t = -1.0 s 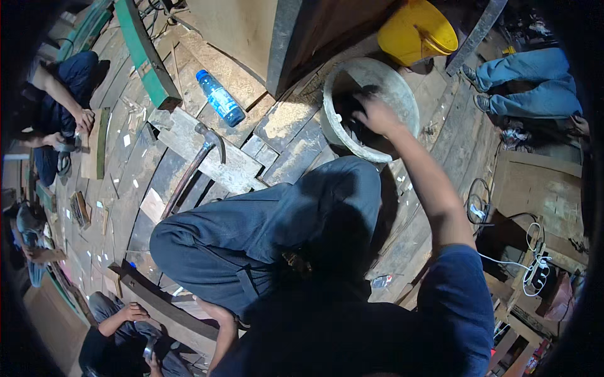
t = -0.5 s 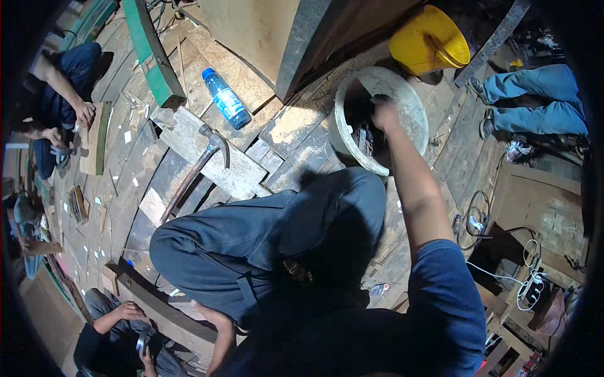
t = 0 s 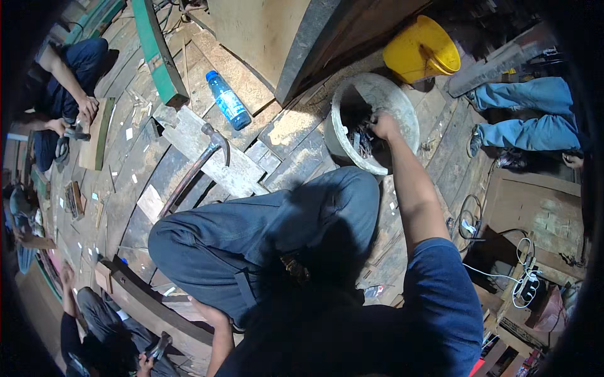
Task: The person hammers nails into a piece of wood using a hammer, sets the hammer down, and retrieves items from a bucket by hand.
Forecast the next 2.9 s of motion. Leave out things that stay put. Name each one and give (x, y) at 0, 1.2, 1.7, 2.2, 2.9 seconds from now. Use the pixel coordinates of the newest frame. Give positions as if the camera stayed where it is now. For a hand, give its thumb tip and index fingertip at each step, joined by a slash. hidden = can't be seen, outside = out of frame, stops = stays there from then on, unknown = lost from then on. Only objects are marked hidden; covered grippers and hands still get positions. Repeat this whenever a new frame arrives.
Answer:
thin bent metal wire: hidden hidden hidden (371, 121) (386, 111)
right hand: (374, 125)/(376, 122) (418, 119)/(412, 112) (388, 114)/(386, 118) (377, 124)/(379, 121) (401, 112)/(400, 106)

